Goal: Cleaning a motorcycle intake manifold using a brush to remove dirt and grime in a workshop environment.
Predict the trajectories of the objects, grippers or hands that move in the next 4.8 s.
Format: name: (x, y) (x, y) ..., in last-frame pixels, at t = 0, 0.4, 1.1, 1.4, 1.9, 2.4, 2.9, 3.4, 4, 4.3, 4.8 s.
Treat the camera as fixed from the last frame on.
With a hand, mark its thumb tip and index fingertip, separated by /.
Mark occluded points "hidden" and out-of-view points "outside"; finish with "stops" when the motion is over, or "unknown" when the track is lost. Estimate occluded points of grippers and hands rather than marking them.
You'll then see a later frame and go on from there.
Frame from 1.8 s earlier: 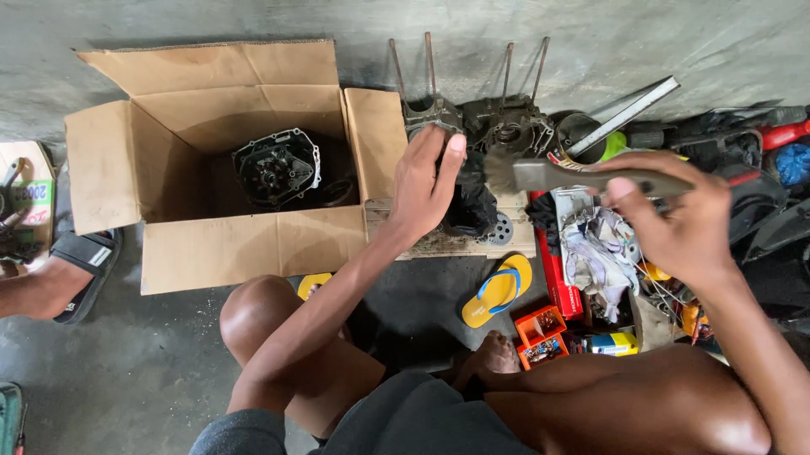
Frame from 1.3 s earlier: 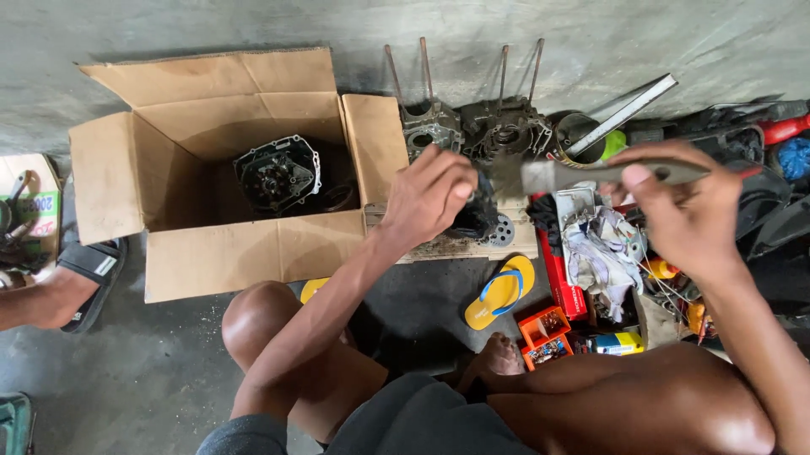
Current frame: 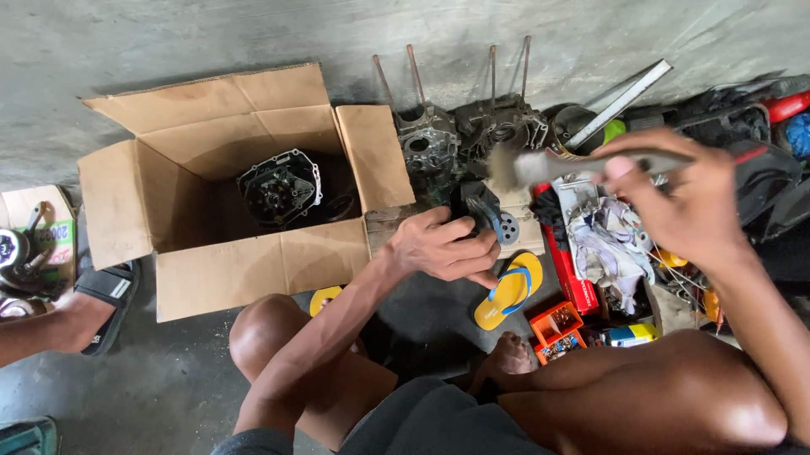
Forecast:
flat paintbrush with grey handle: (585, 166) (552, 179) (575, 162) (590, 149) (548, 166) (545, 163) (512, 195) (506, 197) (535, 179) (521, 188) (521, 185)
dark metal intake manifold: (478, 217) (488, 223) (474, 214) (462, 199) (423, 179) (419, 177) (420, 171) (423, 174) (433, 185) (432, 191) (434, 192)
left hand: (503, 294)/(489, 245) (509, 298)/(497, 249) (481, 258)/(473, 229) (424, 198)/(450, 206) (380, 146)/(410, 166) (387, 151)/(421, 167) (387, 159)/(420, 177) (395, 166)/(418, 188) (406, 172)/(424, 177) (408, 177)/(425, 181) (414, 165)/(419, 187)
right hand: (612, 160)/(601, 149) (571, 177)/(560, 162) (616, 151)/(595, 147) (623, 142)/(609, 141) (580, 157)/(562, 159) (576, 158)/(558, 155) (535, 217)/(519, 191) (528, 216)/(505, 191) (554, 196)/(538, 170) (544, 197)/(528, 176) (543, 185)/(531, 176)

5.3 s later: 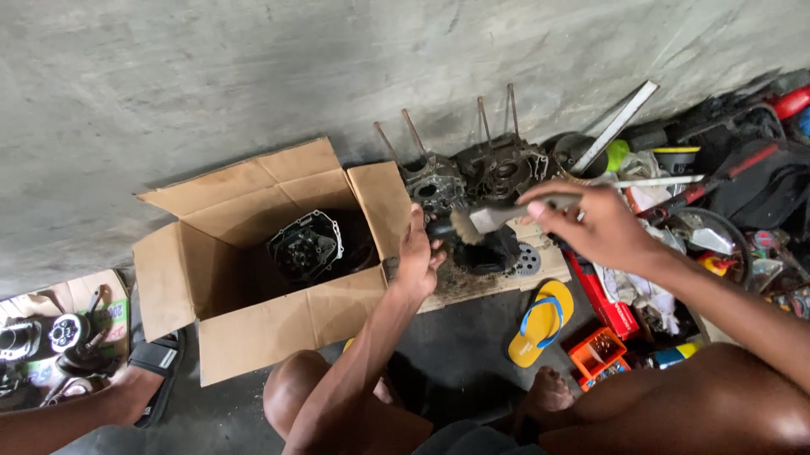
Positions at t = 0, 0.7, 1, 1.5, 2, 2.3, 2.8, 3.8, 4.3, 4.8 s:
flat paintbrush with grey handle: (514, 212) (554, 189) (547, 196) (559, 190) (556, 184) (551, 195) (557, 194) (517, 226) (508, 230) (549, 194)
dark metal intake manifold: (440, 226) (450, 223) (453, 225) (452, 218) (459, 222) (461, 233) (459, 242) (479, 263) (481, 264) (460, 238)
left hand: (415, 205)/(434, 221) (417, 199)/(437, 217) (426, 199)/(438, 216) (432, 205)/(433, 216) (445, 218)/(442, 219) (458, 238)/(455, 237) (469, 267)/(461, 260) (490, 293)/(486, 282) (500, 298)/(494, 279) (457, 248)/(453, 247)
right hand: (539, 214)/(522, 204) (573, 187)/(560, 181) (569, 188)/(552, 185) (577, 185)/(561, 176) (581, 182)/(564, 175) (578, 186)/(559, 179) (580, 185)/(564, 184) (539, 222)/(522, 219) (529, 229)/(508, 223) (574, 186)/(556, 183)

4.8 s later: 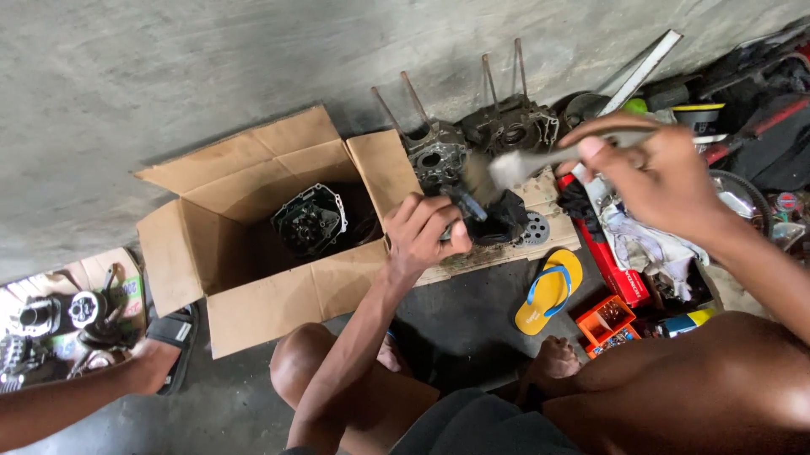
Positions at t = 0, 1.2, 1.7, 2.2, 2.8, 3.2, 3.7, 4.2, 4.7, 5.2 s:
flat paintbrush with grey handle: (557, 157) (522, 198) (516, 199) (506, 211) (502, 203) (484, 216) (510, 191) (522, 179) (554, 152) (546, 173)
dark metal intake manifold: (461, 206) (444, 192) (442, 196) (441, 189) (433, 192) (431, 196) (427, 188) (429, 187) (433, 187) (443, 187)
left hand: (457, 217)/(454, 216) (419, 161)/(437, 185) (420, 173)/(434, 189) (416, 180)/(434, 198) (408, 184)/(435, 191) (406, 185)/(426, 201) (390, 164)/(419, 182) (388, 163)/(417, 179) (399, 166)/(415, 184) (416, 173)/(421, 184)
right hand: (584, 146)/(565, 143) (543, 203)/(528, 192) (535, 205)/(517, 195) (527, 227)/(511, 204) (521, 230)/(510, 207) (512, 233)/(497, 216) (538, 205)/(521, 187) (551, 186)/(534, 172) (578, 166)/(569, 141) (569, 182)/(559, 161)

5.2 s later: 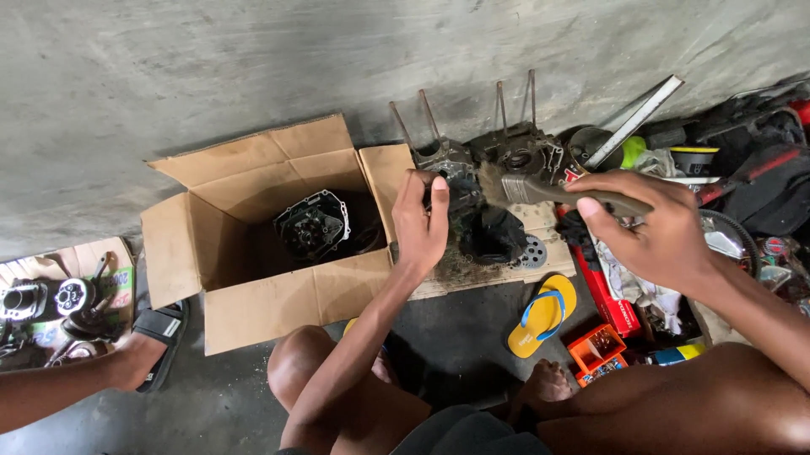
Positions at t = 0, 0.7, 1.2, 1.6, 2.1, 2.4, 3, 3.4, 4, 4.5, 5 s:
flat paintbrush with grey handle: (563, 193) (555, 204) (586, 185) (590, 188) (591, 174) (553, 206) (590, 165) (595, 164) (567, 198) (574, 198) (590, 183)
dark metal intake manifold: (461, 200) (472, 227) (485, 230) (499, 244) (503, 248) (510, 255) (498, 247) (494, 240) (493, 244) (476, 232) (457, 195)
left hand: (438, 183)/(438, 195) (487, 252)/(477, 238) (497, 261)/(489, 249) (514, 289)/(504, 272) (521, 296)/(512, 275) (525, 307)/(519, 279) (514, 285)/(501, 273) (510, 280)/(500, 267) (504, 266)/(489, 251) (487, 236)/(471, 225) (446, 192)/(447, 187)
right hand: (585, 203)/(576, 183) (588, 191)/(571, 185) (619, 175)/(607, 168) (621, 174)/(608, 172) (614, 163)/(605, 166) (573, 196)/(561, 193) (611, 167)/(600, 159) (626, 159)/(616, 156) (597, 187)/(583, 184) (609, 192)/(595, 183) (618, 177)/(610, 169)

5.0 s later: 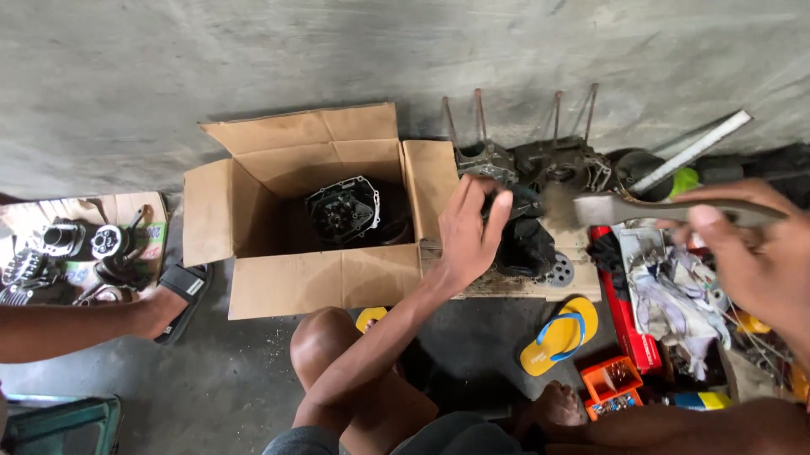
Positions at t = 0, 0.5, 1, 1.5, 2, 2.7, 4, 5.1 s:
flat paintbrush with grey handle: (658, 211) (660, 196) (641, 207) (657, 219) (668, 191) (616, 241) (652, 204) (615, 258)
dark metal intake manifold: (514, 202) (507, 205) (499, 209) (490, 212) (505, 243) (502, 230) (495, 223) hidden
left hand: (504, 197)/(503, 193) (473, 176)/(487, 198) (471, 186)/(479, 209) (483, 204)/(483, 187) (514, 205)/(519, 208) (507, 205)/(519, 207) (492, 197)/(487, 221) (487, 326)/(502, 324)
right hand: (693, 210)/(683, 200) (689, 205)/(682, 186) (667, 221)/(661, 198) (689, 245)/(681, 211) (713, 190)/(687, 180) (658, 238)/(635, 224) (667, 210)/(656, 192) (616, 265)/(612, 249)

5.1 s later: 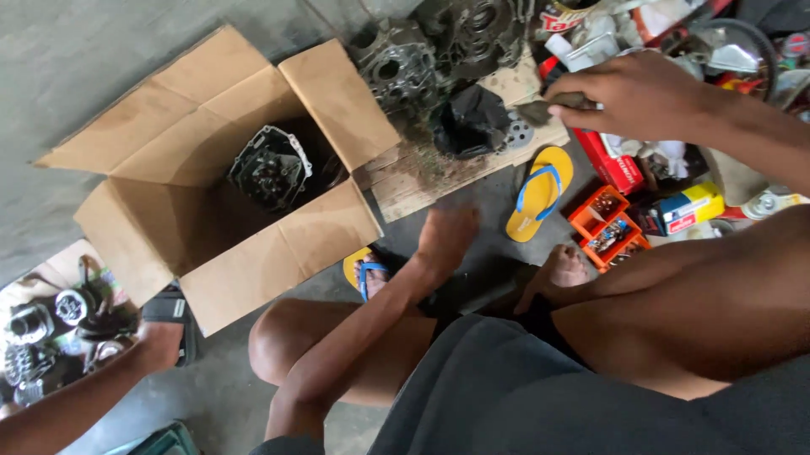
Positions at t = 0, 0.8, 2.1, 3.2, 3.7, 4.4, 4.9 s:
flat paintbrush with grey handle: (557, 105) (592, 128) (601, 137) (601, 140) (596, 137) (600, 137) (604, 136)
dark metal intake manifold: hidden hidden (441, 141) (438, 164) stops
black plastic-lined container: (470, 121) (470, 121) (470, 121) (475, 114) (483, 115) (478, 117) (487, 115)
left hand: (456, 230)/(471, 221) (428, 236)/(421, 224) (457, 137)/(426, 138) (485, 148)/(490, 140) (491, 165)/(516, 147) (496, 164)/(498, 138) (517, 150)/(543, 123)
right hand: (559, 115)/(551, 96) (601, 137)/(588, 132) (610, 146)/(592, 131) (612, 147)/(595, 132) (605, 145)/(591, 127) (608, 147)/(596, 137) (613, 148)/(598, 131)

